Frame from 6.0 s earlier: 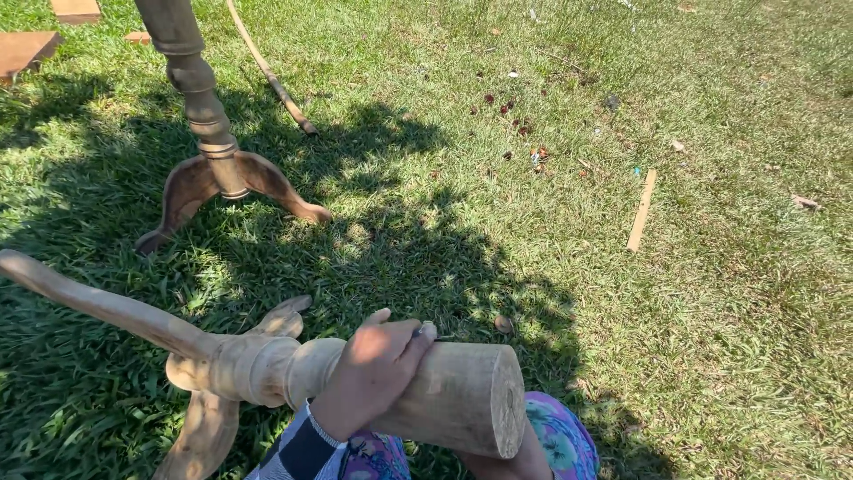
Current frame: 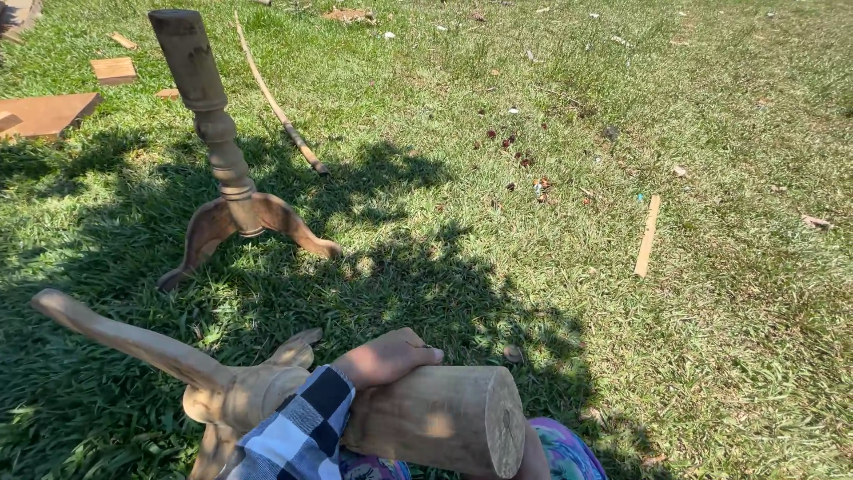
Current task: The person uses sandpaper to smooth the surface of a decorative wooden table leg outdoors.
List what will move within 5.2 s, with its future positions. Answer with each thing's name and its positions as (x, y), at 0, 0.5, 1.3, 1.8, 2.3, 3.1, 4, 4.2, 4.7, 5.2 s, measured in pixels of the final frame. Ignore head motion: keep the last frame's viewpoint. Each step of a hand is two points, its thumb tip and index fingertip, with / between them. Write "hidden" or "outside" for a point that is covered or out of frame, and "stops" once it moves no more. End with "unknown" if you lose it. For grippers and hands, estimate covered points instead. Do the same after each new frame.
folded piece of sandpaper: hidden hidden (467, 401) (479, 445) (405, 413) (429, 428) (426, 398) (444, 418) (429, 366) (427, 363)
left hand: (444, 354)/(416, 375) (441, 350)/(419, 371) (456, 421)/(451, 370) (461, 457)/(458, 413) (410, 440)/(389, 394) (422, 450)/(410, 402) (425, 428)/(415, 380) (433, 433)/(424, 388) (426, 372)/(427, 375) (429, 371)/(426, 375)

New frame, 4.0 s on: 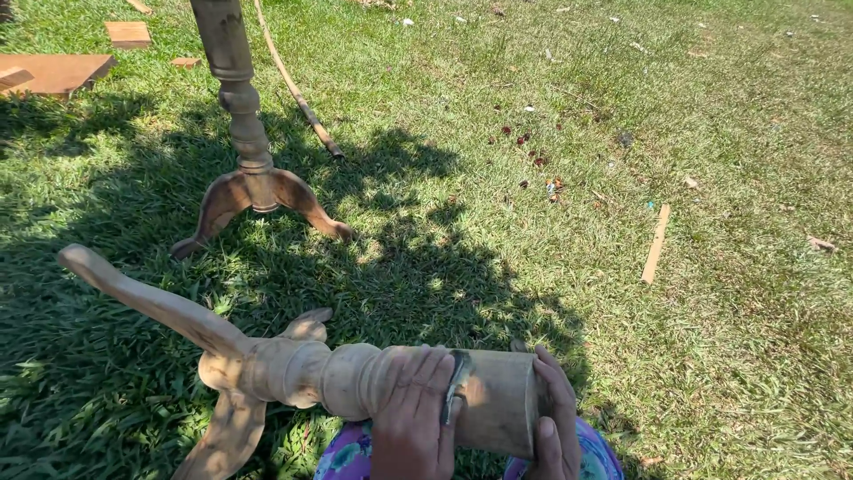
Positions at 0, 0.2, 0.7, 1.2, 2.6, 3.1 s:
folded piece of sandpaper: (457, 379) (474, 399) (459, 349) (456, 347) (443, 359) (437, 387)
left hand: (455, 407)/(447, 361) (463, 412)/(456, 369) (457, 354)/(454, 358) (459, 353)/(452, 358) (441, 376)/(438, 343) (439, 412)/(423, 365)
right hand: (550, 415)/(541, 364) (552, 416)/(540, 365) (568, 413)/(550, 362) (568, 408)/(549, 357) (568, 400)/(547, 356) (572, 394)/(547, 351)

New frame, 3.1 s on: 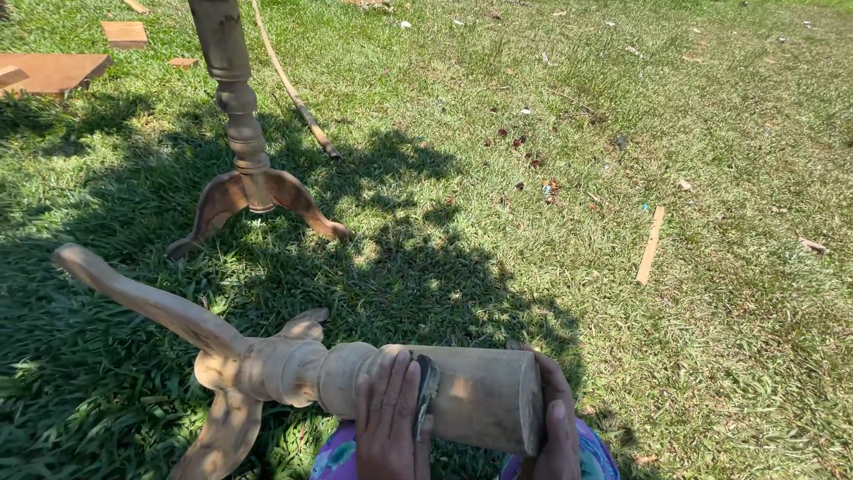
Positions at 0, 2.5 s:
folded piece of sandpaper: (425, 388) outside
left hand: (427, 413)/(411, 366) outside

